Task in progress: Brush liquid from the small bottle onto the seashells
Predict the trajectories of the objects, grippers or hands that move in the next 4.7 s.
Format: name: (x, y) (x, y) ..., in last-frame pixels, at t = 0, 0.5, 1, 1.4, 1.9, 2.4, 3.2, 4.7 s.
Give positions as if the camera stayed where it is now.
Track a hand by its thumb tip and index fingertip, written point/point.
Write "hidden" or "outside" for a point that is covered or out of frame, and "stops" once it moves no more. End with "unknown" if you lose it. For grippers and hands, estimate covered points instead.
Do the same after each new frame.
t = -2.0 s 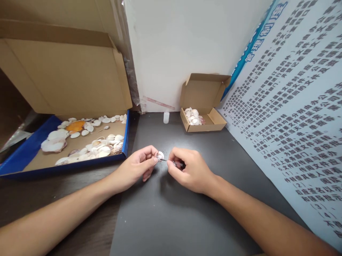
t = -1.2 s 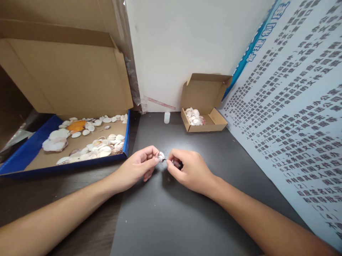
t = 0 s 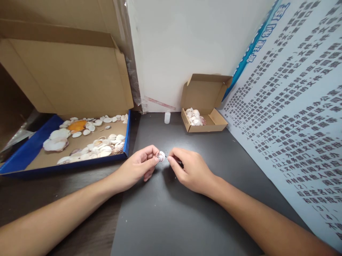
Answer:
small brush with black cap: (173, 159) (171, 162) (170, 162) (170, 163) (169, 165) (170, 160) (170, 162) (172, 161)
right hand: (171, 159)/(172, 165) (168, 164)/(172, 169) (168, 163)/(171, 167) (168, 164)/(170, 168) (167, 166)/(170, 172) (169, 163)/(172, 168) (172, 165)/(181, 170) (175, 165)/(187, 167)

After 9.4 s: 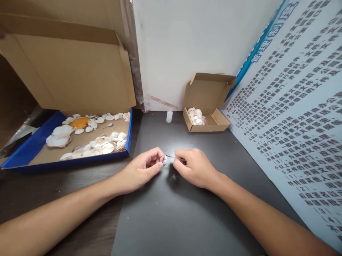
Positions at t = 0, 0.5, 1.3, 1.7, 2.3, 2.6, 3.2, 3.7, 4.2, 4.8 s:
small brush with black cap: (174, 158) (172, 159) (170, 162) (170, 163) (173, 158) (174, 156) (170, 158) (167, 166) (167, 161) (170, 162)
left hand: (167, 162)/(162, 166) (167, 162)/(162, 164) (164, 161)/(162, 163) (164, 163)/(162, 163) (163, 156)/(160, 161) (162, 155)/(160, 162) (162, 151)/(157, 160) (162, 152)/(156, 159) (161, 153)/(152, 159) (161, 152)/(154, 158)
right hand: (176, 163)/(186, 168) (175, 162)/(184, 169) (174, 164)/(180, 172) (172, 165)/(180, 172) (173, 163)/(177, 171) (175, 160)/(182, 168) (173, 161)/(178, 169) (172, 170)/(174, 175) (172, 168)/(175, 174) (174, 163)/(178, 170)

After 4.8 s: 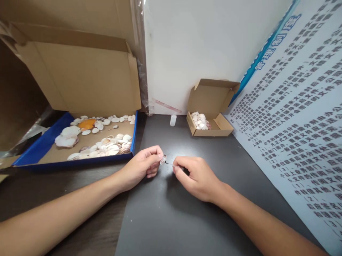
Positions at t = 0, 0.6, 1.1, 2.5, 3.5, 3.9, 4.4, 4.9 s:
small white and pink seashell: (163, 159) (163, 159) (162, 158) (161, 158) (162, 159) (162, 159) (161, 158) (159, 153)
small brush with black cap: (173, 166) (185, 133) (179, 110) (176, 111) (176, 113) (175, 113) (176, 107) (178, 144)
right hand: (178, 167)/(181, 174) (187, 133)/(184, 137) (181, 112)/(183, 111) (177, 111)/(179, 109) (176, 115)/(178, 113) (175, 114)/(179, 113) (178, 107)/(182, 108) (184, 149)/(185, 153)

